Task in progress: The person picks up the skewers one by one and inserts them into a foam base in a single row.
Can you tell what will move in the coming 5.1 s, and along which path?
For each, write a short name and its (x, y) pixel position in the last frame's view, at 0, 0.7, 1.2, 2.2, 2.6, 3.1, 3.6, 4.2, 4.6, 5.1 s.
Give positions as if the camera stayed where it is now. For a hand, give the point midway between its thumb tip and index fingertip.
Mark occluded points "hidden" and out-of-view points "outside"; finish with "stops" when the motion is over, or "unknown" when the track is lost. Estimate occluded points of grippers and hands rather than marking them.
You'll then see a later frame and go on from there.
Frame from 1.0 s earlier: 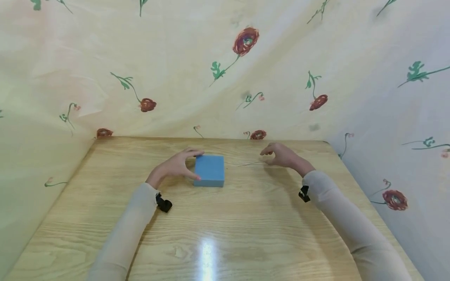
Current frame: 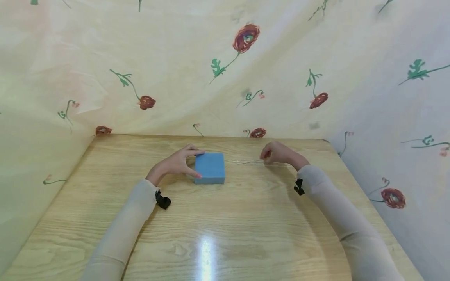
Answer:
thin wooden skewer: (260, 162) (259, 161) (260, 160) (247, 139) (231, 127) (223, 122) (219, 121) (211, 127) (209, 130) (206, 131)
right hand: (270, 161) (269, 161) (269, 160) (255, 142) (238, 134) (229, 131) (223, 130) (215, 135) (212, 137) (211, 138)

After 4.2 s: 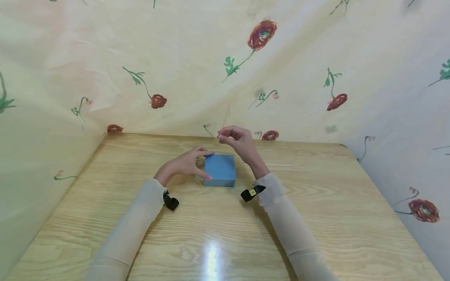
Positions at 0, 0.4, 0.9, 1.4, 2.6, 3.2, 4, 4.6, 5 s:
thin wooden skewer: (222, 127) (220, 130) (218, 131) stops
right hand: (226, 136) (224, 137) (222, 139) (221, 138) (220, 139) (220, 141) (220, 141) (227, 143) (248, 150)

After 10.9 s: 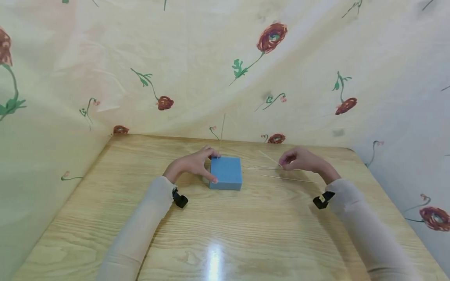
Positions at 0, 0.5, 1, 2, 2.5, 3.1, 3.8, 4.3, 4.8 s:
thin wooden skewer: (276, 162) (269, 151) (254, 140) (236, 127) (232, 128) (228, 131) (227, 132) stops
right hand: (289, 167) (280, 156) (263, 145) (241, 137) (236, 138) (232, 140) stops

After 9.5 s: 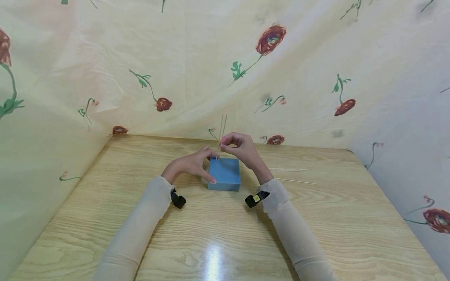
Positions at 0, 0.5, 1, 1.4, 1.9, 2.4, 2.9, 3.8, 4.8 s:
right hand: (228, 145) (229, 147) (237, 154) (255, 162) (274, 174) (284, 179) (295, 184) stops

